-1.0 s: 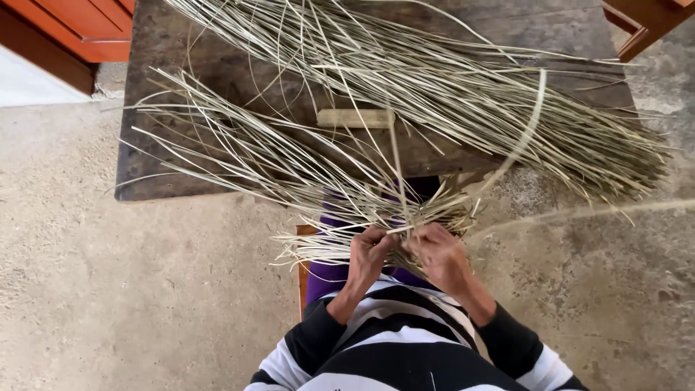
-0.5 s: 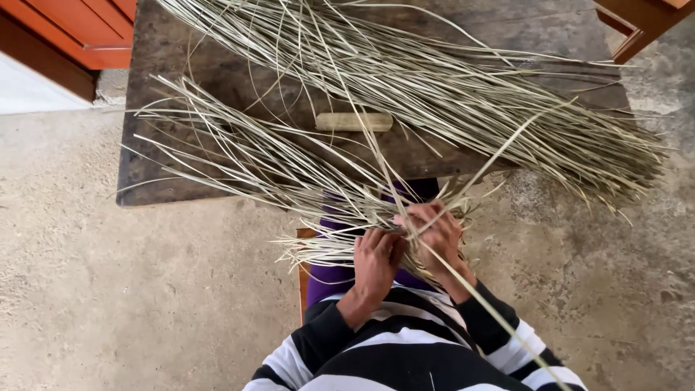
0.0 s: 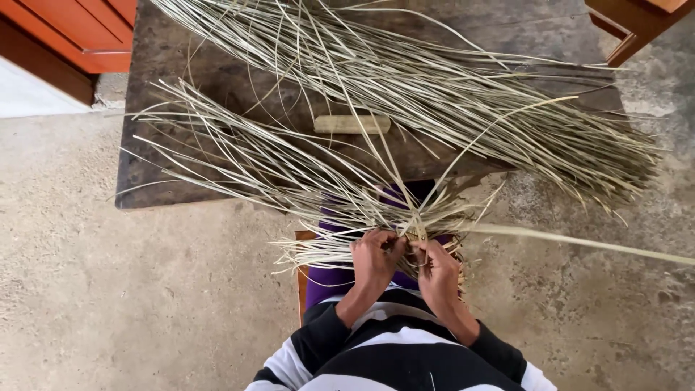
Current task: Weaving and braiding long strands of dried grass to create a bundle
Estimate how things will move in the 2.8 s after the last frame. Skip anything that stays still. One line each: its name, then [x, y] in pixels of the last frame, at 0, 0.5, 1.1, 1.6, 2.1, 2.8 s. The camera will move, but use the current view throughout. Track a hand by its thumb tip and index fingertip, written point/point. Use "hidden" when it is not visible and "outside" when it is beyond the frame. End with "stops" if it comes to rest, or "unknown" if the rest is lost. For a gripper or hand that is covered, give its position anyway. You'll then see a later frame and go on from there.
left hand: [404, 237]/[398, 241] [404, 239]/[396, 247] [403, 228]/[405, 220] [402, 221]/[401, 219] [335, 145]/[334, 148] [400, 247]/[396, 242]
right hand: [417, 248]/[414, 242] [408, 255]/[411, 256] [408, 267]/[412, 254] [493, 328]/[502, 325] [417, 263]/[420, 275] [417, 265]/[421, 277]

